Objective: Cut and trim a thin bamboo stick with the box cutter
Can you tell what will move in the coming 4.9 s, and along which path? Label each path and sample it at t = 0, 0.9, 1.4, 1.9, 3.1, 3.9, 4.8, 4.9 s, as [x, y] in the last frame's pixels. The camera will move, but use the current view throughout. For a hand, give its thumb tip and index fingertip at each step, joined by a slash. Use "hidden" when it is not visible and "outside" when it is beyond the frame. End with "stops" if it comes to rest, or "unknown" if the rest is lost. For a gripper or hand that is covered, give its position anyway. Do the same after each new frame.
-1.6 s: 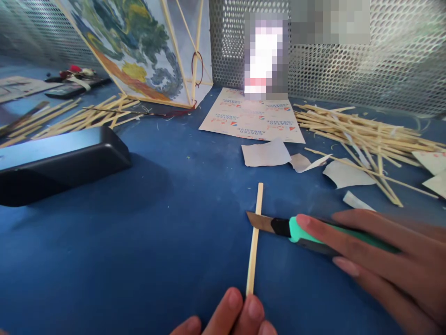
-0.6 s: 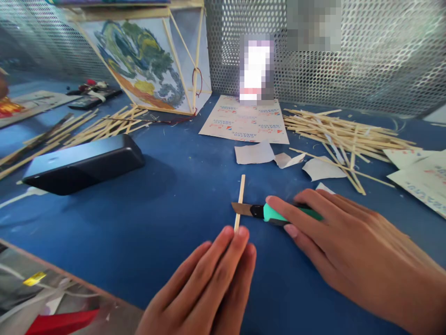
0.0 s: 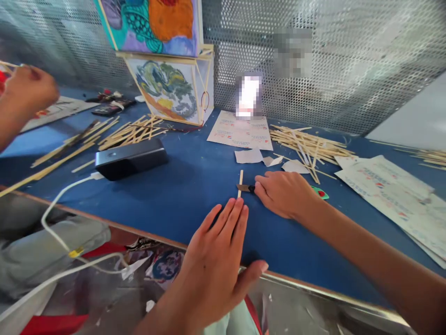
green and black box cutter: [280, 192] [286, 194] [280, 180] hidden [279, 187] [279, 191] [320, 149] [301, 160]
thin bamboo stick: [240, 191] [242, 195] [242, 193] [240, 193] [241, 195] [241, 209] [270, 143] [267, 145]
left hand: [263, 264]/[251, 209] [265, 263]/[249, 211] [264, 265]/[250, 211] [263, 263]/[249, 210] [244, 250]/[240, 215] [210, 227]/[219, 229] [299, 109]/[289, 119] [296, 108]/[286, 116]
right hand: [257, 183]/[264, 189] [260, 180]/[268, 185] [258, 172]/[265, 177] unknown

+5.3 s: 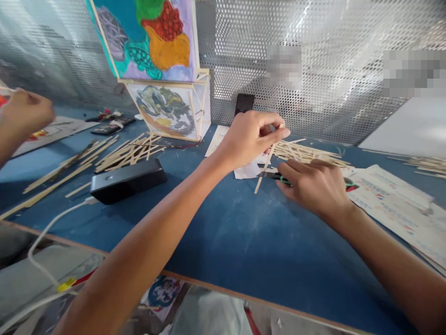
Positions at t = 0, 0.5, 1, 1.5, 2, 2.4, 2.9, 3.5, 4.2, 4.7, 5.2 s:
green and black box cutter: [300, 181] [296, 181] [295, 181] [299, 183] [297, 183] [299, 186] [309, 191] [296, 188] [295, 181] [297, 180] [300, 180]
left hand: [289, 133]/[281, 142] [290, 133]/[280, 143] [291, 134]/[280, 144] [287, 132]/[276, 144] [296, 129]/[276, 144] [296, 131]/[282, 147] [279, 131]/[269, 146] [293, 131]/[278, 148] [308, 130]/[283, 147] [304, 129]/[285, 148] [301, 128]/[282, 147]
right hand: [280, 178]/[285, 178] [277, 178]/[274, 175] [277, 180]/[273, 177] [281, 178]/[284, 180] [277, 180]/[272, 176] [280, 182]/[276, 178] [286, 185]/[286, 186] [276, 183]/[272, 182] [279, 178]/[274, 177] [280, 175]/[276, 177] [280, 178]/[276, 180]

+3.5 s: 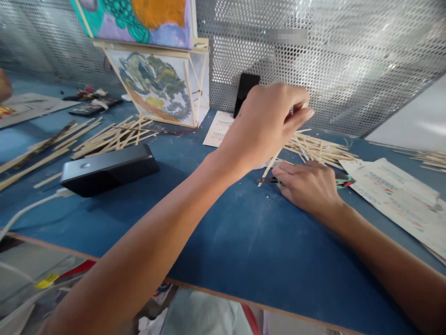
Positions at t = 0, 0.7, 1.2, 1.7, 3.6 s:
green and black box cutter: [305, 181] [305, 173] [308, 172] [310, 172] [327, 181]
thin bamboo stick: [273, 159] [274, 162] [275, 163] [275, 163] [257, 225]
left hand: [318, 109]/[296, 132] [340, 107]/[301, 131] [334, 105]/[304, 132] [331, 104]/[301, 131] [267, 298]/[276, 275]
right hand: [283, 175]/[277, 173] [287, 170]/[281, 168] [288, 167]/[283, 169] [287, 169]/[283, 172] [304, 186]/[304, 186]

